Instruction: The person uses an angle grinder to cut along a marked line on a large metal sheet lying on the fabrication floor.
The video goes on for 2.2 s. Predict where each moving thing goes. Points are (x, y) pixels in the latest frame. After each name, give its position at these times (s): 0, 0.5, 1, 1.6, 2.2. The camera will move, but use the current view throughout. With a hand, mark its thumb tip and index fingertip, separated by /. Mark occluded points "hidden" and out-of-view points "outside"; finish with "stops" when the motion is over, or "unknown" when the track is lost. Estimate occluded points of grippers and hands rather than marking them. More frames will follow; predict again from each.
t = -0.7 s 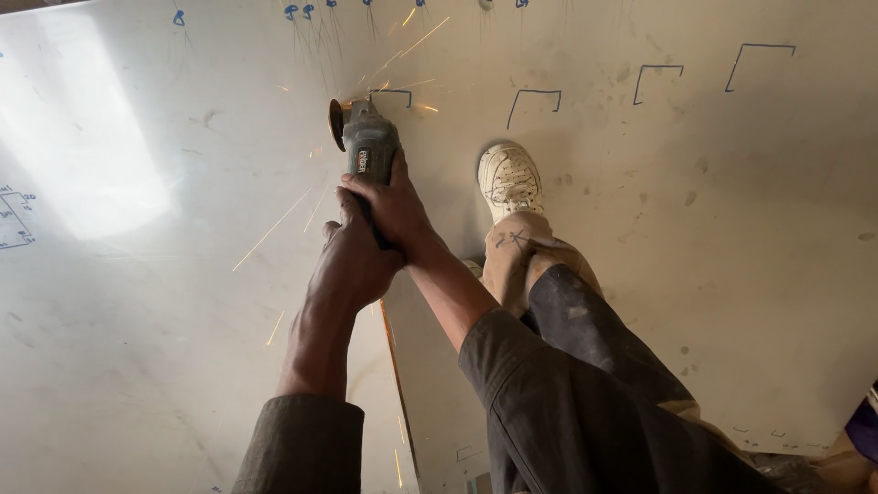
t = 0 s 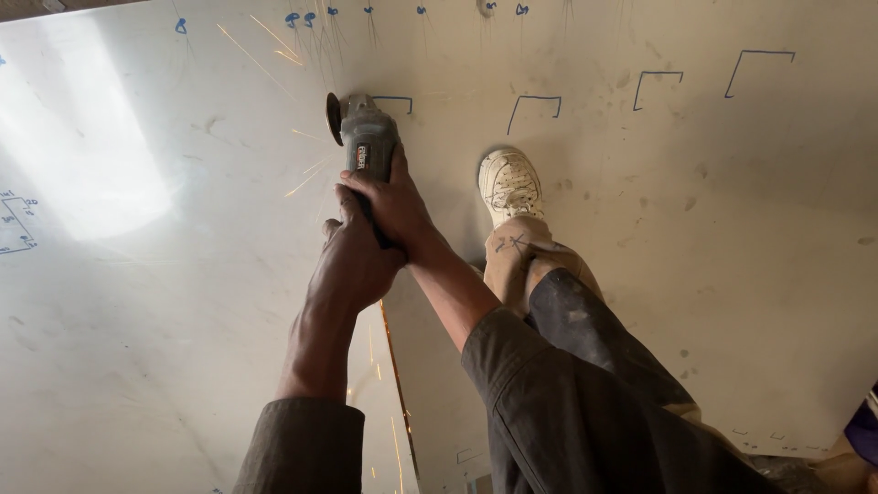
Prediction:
gray angle grinder: (366, 150) (367, 144) (363, 137) (360, 129) (360, 122)
left hand: (399, 256)/(336, 194) (398, 254)/(335, 190) (399, 253)/(335, 188) (393, 242)/(331, 178) (394, 237)/(330, 171)

